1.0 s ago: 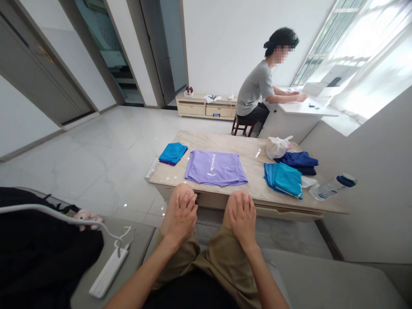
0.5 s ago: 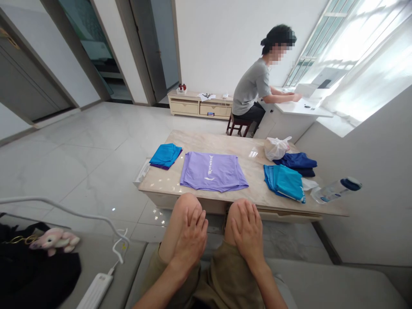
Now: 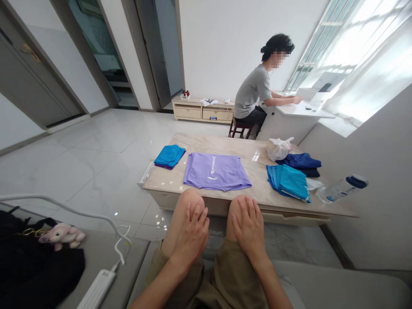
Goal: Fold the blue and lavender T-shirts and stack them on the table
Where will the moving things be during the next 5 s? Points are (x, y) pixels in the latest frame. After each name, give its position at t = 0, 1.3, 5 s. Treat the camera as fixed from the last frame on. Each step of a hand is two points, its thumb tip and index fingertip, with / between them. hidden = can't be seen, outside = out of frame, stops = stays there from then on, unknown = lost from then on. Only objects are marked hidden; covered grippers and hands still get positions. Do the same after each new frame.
left hand: (208, 227)/(209, 220) (204, 218)/(205, 202) (239, 179)/(240, 180)
right hand: (236, 213)/(238, 197) (224, 164)/(224, 165) unknown

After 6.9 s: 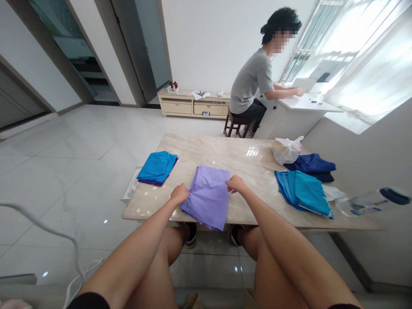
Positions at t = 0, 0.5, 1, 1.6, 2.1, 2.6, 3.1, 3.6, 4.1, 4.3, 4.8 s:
lavender T-shirt: (209, 197) (212, 200) (213, 199) (221, 164) (225, 165) (221, 189) (221, 190) (220, 191) (218, 192) (220, 194) (314, 213)
left hand: (190, 193)/(187, 191) (205, 186)/(202, 188) (211, 187)/(206, 186) (216, 158)/(211, 159) (214, 160)/(206, 162) (197, 177)/(195, 175) (213, 196)/(213, 193) (216, 201)/(212, 197) (212, 199)/(210, 199) (214, 192)/(214, 193) (250, 184)/(249, 183)

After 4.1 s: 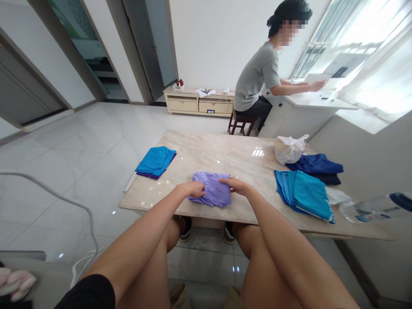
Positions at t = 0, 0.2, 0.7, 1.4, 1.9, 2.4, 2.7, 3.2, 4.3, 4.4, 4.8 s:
lavender T-shirt: (212, 189) (213, 191) (306, 215) (331, 188) (315, 199) stops
left hand: (205, 196)/(204, 195) (207, 189)/(208, 190) (240, 182)/(241, 181) (232, 180)/(231, 180) (220, 178)/(220, 179) (176, 175)/(176, 170) (165, 182)/(163, 176) (163, 181)/(161, 176) (163, 174)/(160, 175) (164, 174)/(160, 175) (162, 170)/(157, 167)
right hand: (218, 181)/(219, 182) (217, 184)/(218, 183) (317, 208)/(317, 204) (345, 208)/(346, 205) (260, 172)/(259, 172) (211, 178)/(213, 178) (213, 181)/(215, 182) (214, 182)/(215, 183) stops

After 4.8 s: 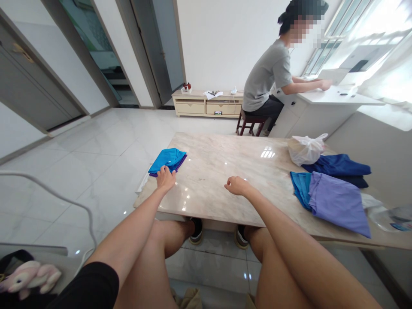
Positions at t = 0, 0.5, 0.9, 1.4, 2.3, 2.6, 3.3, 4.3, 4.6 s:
bright blue T-shirt with chest logos: (167, 159) (170, 156) (203, 154) (221, 180) (221, 184) (221, 189) (222, 196) (230, 181) (238, 175)
left hand: (173, 171)/(168, 168) (175, 153)/(173, 150) (201, 148)/(204, 144) (209, 159)/(208, 150) (217, 187)/(215, 186) (213, 186)/(213, 177) (214, 185)/(214, 184) (225, 185)/(221, 179) (227, 185)/(219, 186)
right hand: (226, 185)/(228, 186) (225, 184)/(228, 184) (222, 180)/(226, 171) (231, 173)/(228, 173) (230, 191)/(230, 187) (230, 185)/(229, 179) (231, 194)/(231, 190) (243, 166)/(236, 160) (261, 157)/(255, 159)

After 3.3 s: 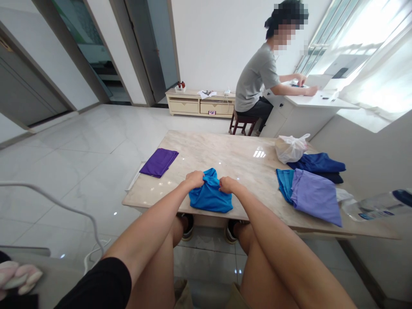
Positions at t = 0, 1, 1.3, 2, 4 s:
bright blue T-shirt with chest logos: (211, 193) (219, 178) (226, 172) (211, 193) (224, 151)
left hand: (204, 182)/(204, 181) (213, 181)/(210, 176) (215, 181)/(208, 182) (201, 192)/(199, 188) unknown
right hand: (220, 190)/(220, 187) (231, 163)/(224, 157) (247, 154)/(242, 156) (227, 184)/(228, 187) (288, 149)/(281, 146)

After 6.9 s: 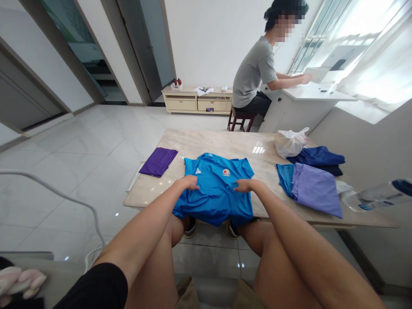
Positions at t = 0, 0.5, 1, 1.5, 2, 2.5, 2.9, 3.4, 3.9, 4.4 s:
bright blue T-shirt with chest logos: (216, 189) (216, 194) (219, 201) (218, 203) (218, 205) (219, 190) (221, 200) (222, 202) (221, 201) (221, 187)
left hand: (199, 190)/(197, 182) (198, 184)/(197, 177) (197, 189)/(194, 179) (200, 192)/(195, 190) (203, 187)/(200, 184) (191, 160)/(192, 156) (192, 177)/(193, 176) (198, 185)/(197, 180) (198, 185)/(191, 186) (183, 157)/(182, 159)
right hand: (233, 191)/(235, 188) (236, 187)/(237, 182) (239, 189)/(243, 180) (238, 196)/(237, 192) (239, 200)/(237, 194) (250, 166)/(246, 162) (250, 170)/(246, 166) (249, 169)/(245, 167) (245, 172)/(244, 173) (258, 160)/(257, 159)

